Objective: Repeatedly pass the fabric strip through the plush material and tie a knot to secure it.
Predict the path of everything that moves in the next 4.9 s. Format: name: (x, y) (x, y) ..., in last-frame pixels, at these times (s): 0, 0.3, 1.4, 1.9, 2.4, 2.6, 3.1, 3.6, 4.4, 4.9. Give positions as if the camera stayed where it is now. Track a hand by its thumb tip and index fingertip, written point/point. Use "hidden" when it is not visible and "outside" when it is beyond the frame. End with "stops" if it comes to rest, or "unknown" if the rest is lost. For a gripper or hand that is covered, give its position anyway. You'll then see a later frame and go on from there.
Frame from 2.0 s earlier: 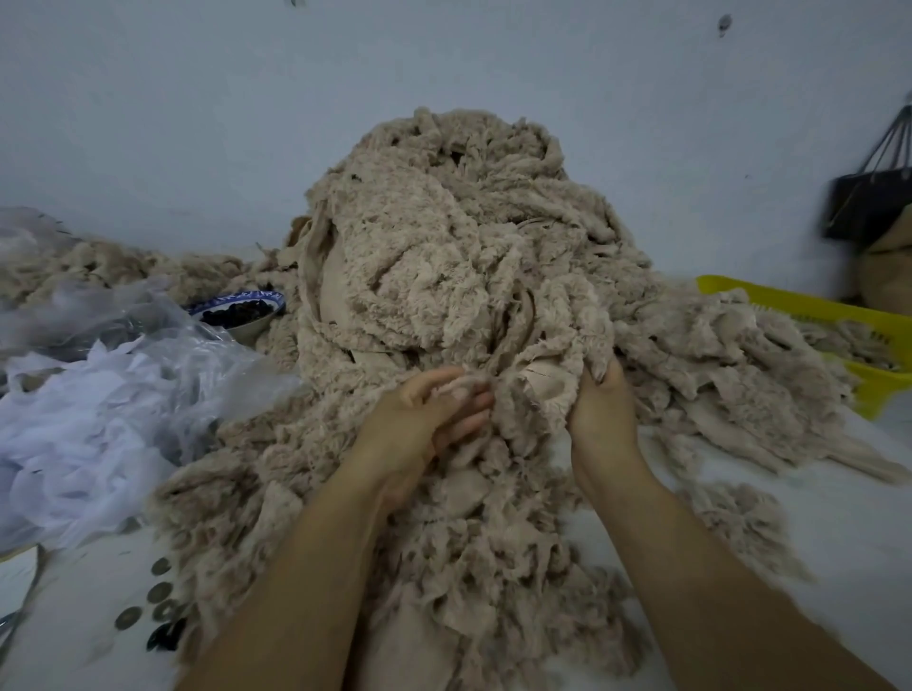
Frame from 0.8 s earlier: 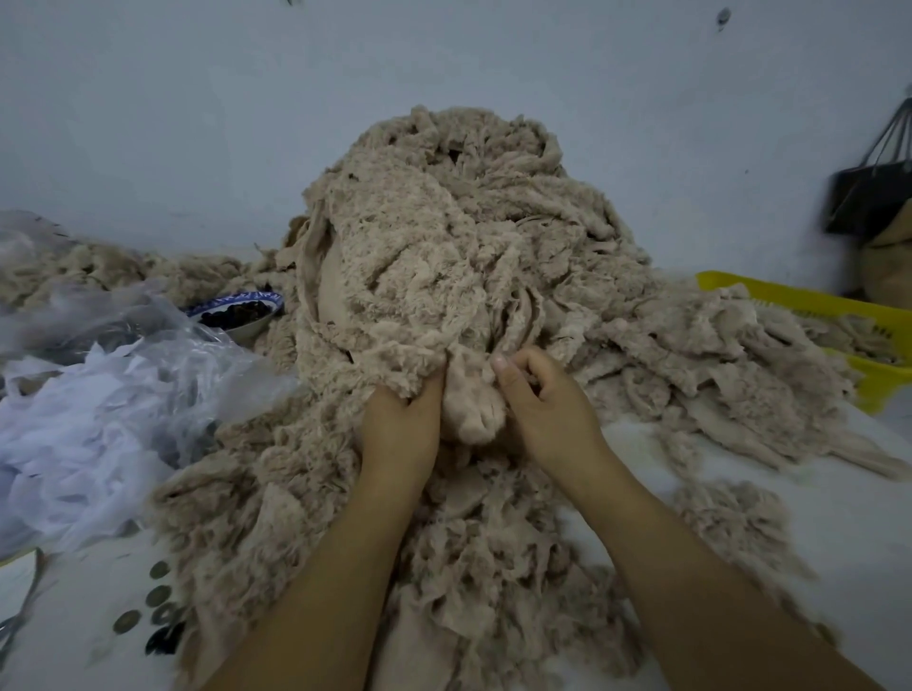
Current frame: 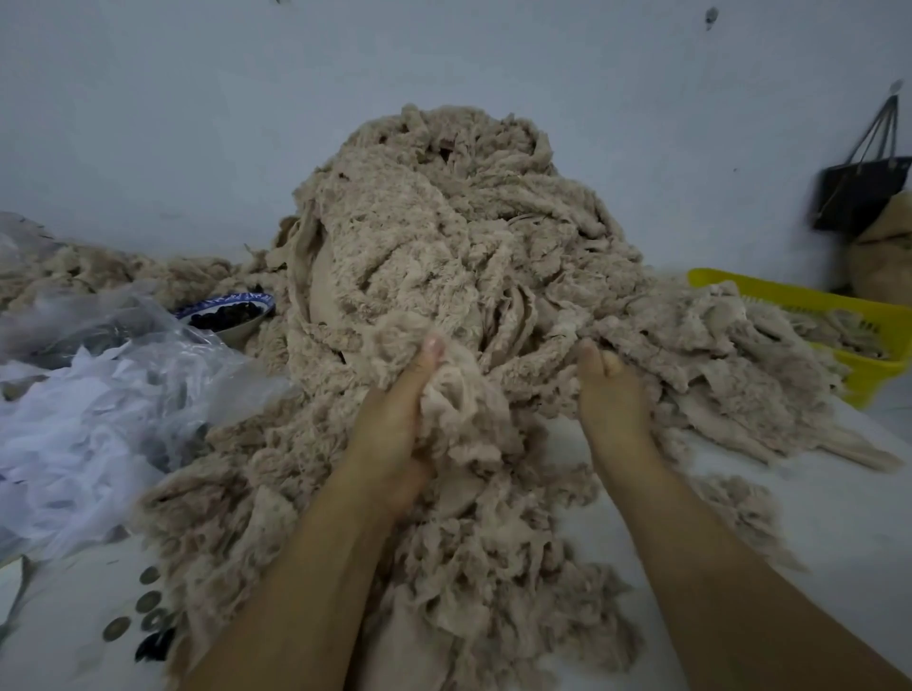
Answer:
beige plush piece: (456, 399) (450, 397) (520, 384) (456, 404) (524, 354) (724, 232) hidden hidden hidden hidden
beige plush piece: hidden hidden hidden hidden hidden hidden (495, 420) (497, 405) (485, 423) (471, 419)
left hand: (449, 341)/(472, 349) (403, 338)/(456, 352) (475, 375)/(483, 383) (388, 338)/(432, 344) (426, 349)/(470, 357) (483, 385)/(512, 390) (494, 424)/(496, 401) (488, 401)/(491, 388) (469, 374)/(495, 377) (455, 354)/(476, 364)
right hand: (584, 341)/(579, 383) (472, 360)/(480, 369) (580, 319)/(556, 325) (501, 343)/(483, 366) (539, 318)/(516, 322) (583, 336)/(562, 351) (492, 381)/(470, 388) (534, 338)/(494, 360) (562, 362)/(530, 380) (465, 360)/(439, 385)

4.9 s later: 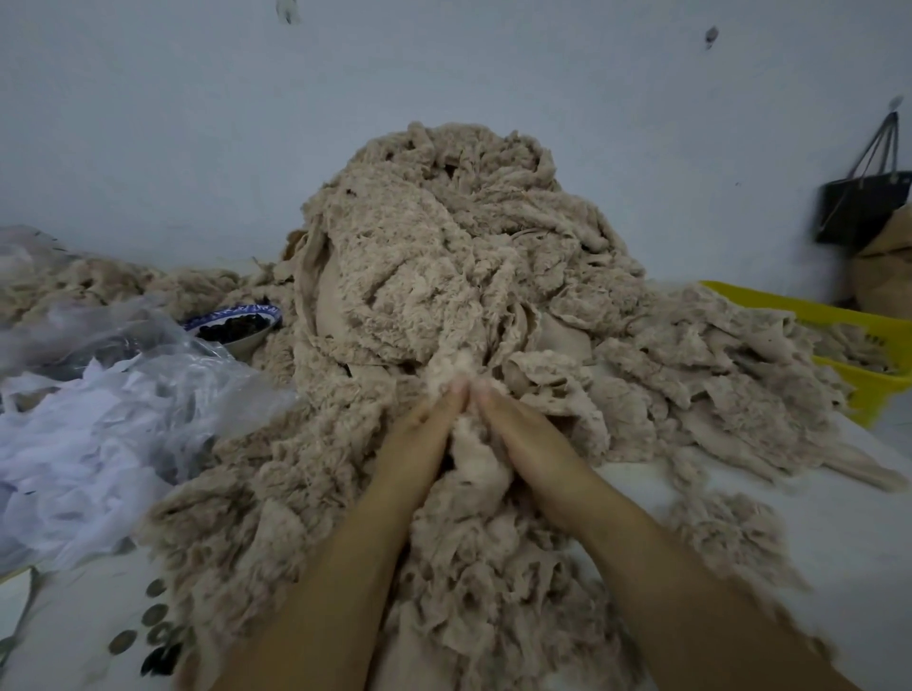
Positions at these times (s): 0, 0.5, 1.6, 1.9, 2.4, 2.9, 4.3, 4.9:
beige plush piece: (475, 435) (489, 422) (480, 395) (480, 410) (458, 415) (459, 395) (477, 418) (495, 419)
left hand: (459, 370)/(479, 380) (420, 361)/(434, 386) (500, 424)/(489, 432) (448, 409)/(449, 431) (397, 366)/(443, 363) (369, 370)/(420, 344) (452, 380)/(462, 371) (458, 374)/(470, 384)
right hand: (469, 376)/(443, 400) (546, 339)/(520, 343) (474, 394)/(466, 376) (493, 379)/(488, 362) (498, 364)/(484, 367) (493, 368)/(469, 389) (500, 355)/(479, 369) (580, 351)/(555, 367)

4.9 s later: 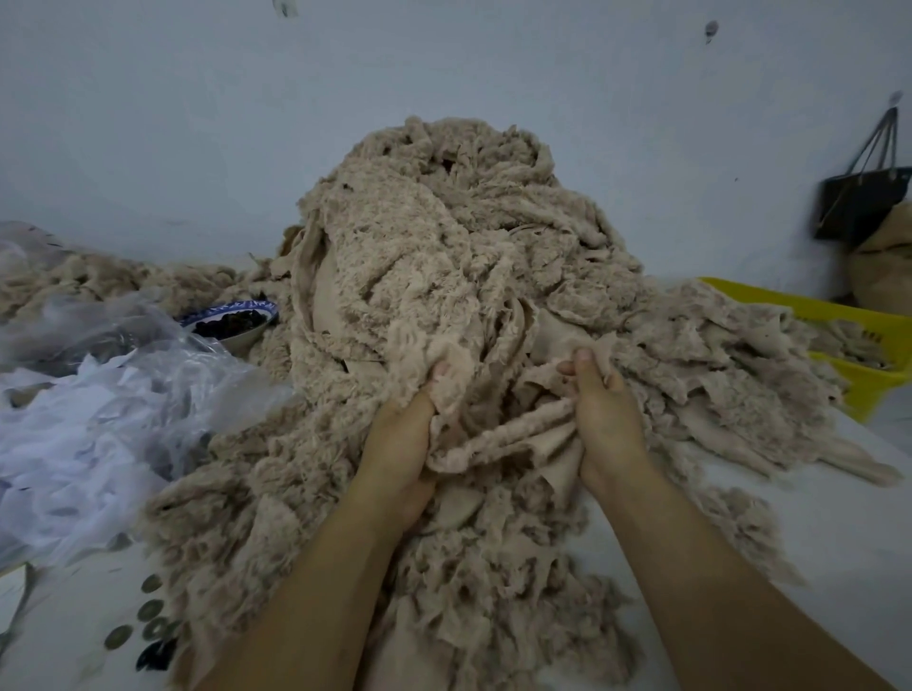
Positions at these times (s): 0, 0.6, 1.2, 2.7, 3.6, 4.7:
beige plush piece: (492, 413) (448, 410) (460, 411) hidden hidden hidden
beige plush piece: hidden hidden hidden (446, 404) (476, 406) (443, 392)
left hand: (455, 368)/(467, 379) (419, 365)/(447, 368) (447, 365)/(490, 390) (413, 364)/(441, 375) (398, 382)/(425, 382) (362, 366)/(383, 373)
right hand: (577, 346)/(552, 362) (555, 349)/(530, 371) (424, 411)/(420, 399) (496, 374)/(525, 416) (564, 341)/(552, 383) (505, 376)/(502, 396)

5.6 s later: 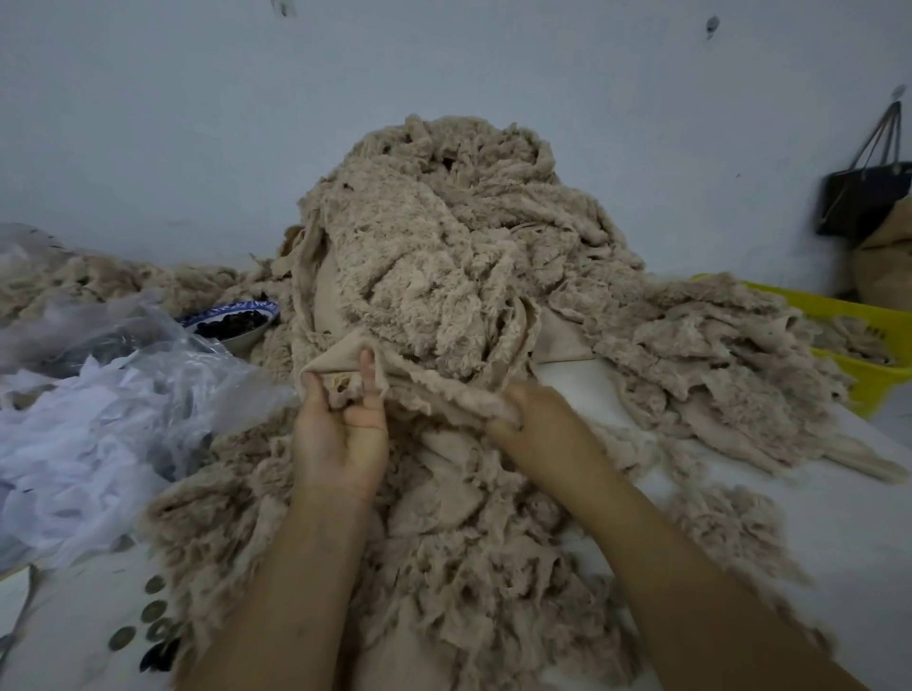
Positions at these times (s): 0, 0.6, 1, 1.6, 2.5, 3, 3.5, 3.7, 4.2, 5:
beige plush piece: (406, 385) (471, 407) (460, 406) (461, 397) (427, 399) (461, 406) (479, 429) (489, 421) (486, 420) (603, 268)
left hand: (313, 365)/(343, 342) (471, 385)/(483, 403) (407, 375)/(413, 390) (421, 367)/(442, 363) (408, 383)/(421, 371) (460, 388)/(468, 370) (490, 372)/(498, 411) (484, 389)/(496, 399) (473, 386)/(490, 389) (417, 351)/(467, 351)
right hand: (488, 414)/(504, 416) (505, 393)/(523, 406) (533, 375)/(535, 391) (521, 350)/(530, 374) (459, 411)/(473, 362) (503, 371)/(502, 376) (491, 360)/(479, 404) (525, 345)/(493, 377) (517, 345)/(487, 357) (624, 299)/(599, 301)

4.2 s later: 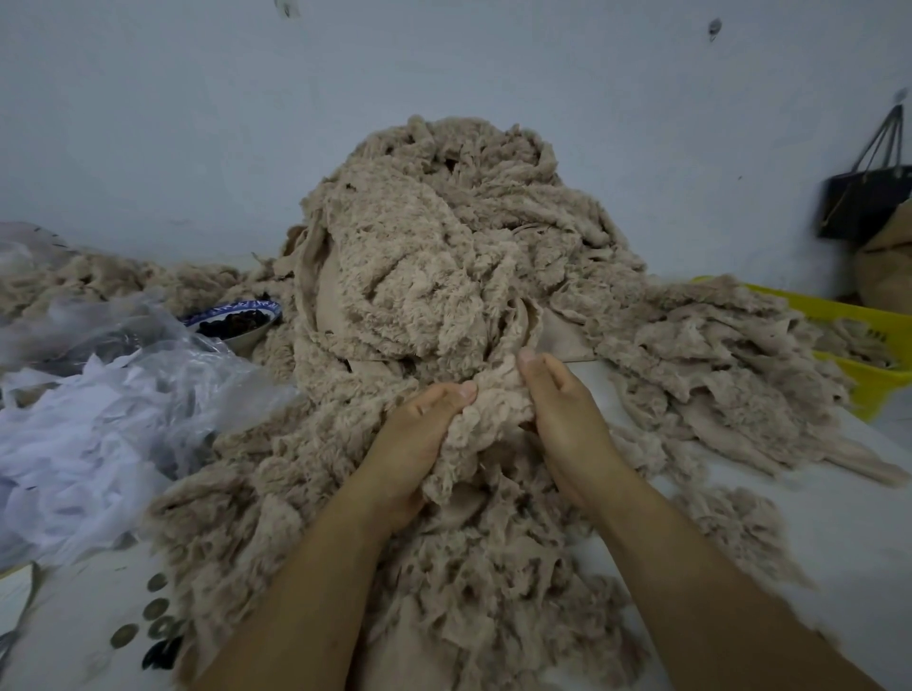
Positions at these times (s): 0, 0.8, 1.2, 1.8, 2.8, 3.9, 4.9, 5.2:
beige plush piece: (487, 420) (605, 269) hidden hidden hidden hidden hidden hidden
beige plush piece: hidden hidden (528, 467) (470, 400) (434, 378) (516, 399) (421, 400) (469, 412)
left hand: (475, 387)/(491, 389) (419, 351)/(470, 352) (536, 459)/(545, 455) (445, 368)/(479, 397) (407, 353)/(439, 351) (463, 379)/(454, 388) (371, 365)/(394, 358) (446, 377)/(456, 388)
right hand: (519, 346)/(489, 357) (627, 300)/(601, 302) (535, 419)/(555, 437) (479, 385)/(486, 394) (472, 386)/(437, 455) (587, 330)/(535, 355) (580, 339)/(546, 385) (492, 356)/(458, 374)

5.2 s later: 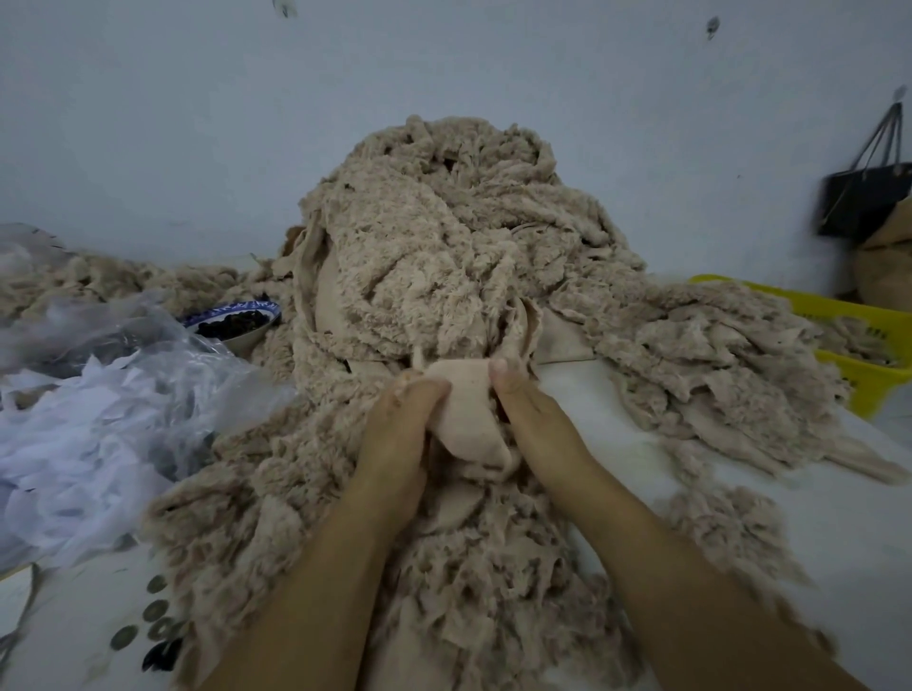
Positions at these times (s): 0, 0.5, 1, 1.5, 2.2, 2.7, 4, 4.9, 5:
beige plush piece: (467, 413) (474, 426) (482, 409) (435, 403) (468, 410) (582, 331) hidden hidden hidden
large beige plush fabric sheet: (409, 275) (409, 275) (409, 275) (409, 275) (409, 275) (409, 275) (430, 261) (412, 287) (410, 292)
left hand: (445, 378)/(455, 388) (455, 364)/(481, 380) (438, 375)/(445, 359) (332, 370)/(376, 347) (435, 362)/(458, 368) (523, 340)/(540, 347) (503, 354)/(486, 315) (450, 370)/(477, 386) (441, 377)/(451, 381)
right hand: (490, 356)/(457, 374) (452, 408)/(445, 401) (550, 346)/(518, 374) (481, 380)/(471, 402) (536, 338)/(516, 366) (593, 315)/(593, 322) (530, 359)/(517, 366) (435, 413)/(458, 429) (425, 437)/(456, 448)

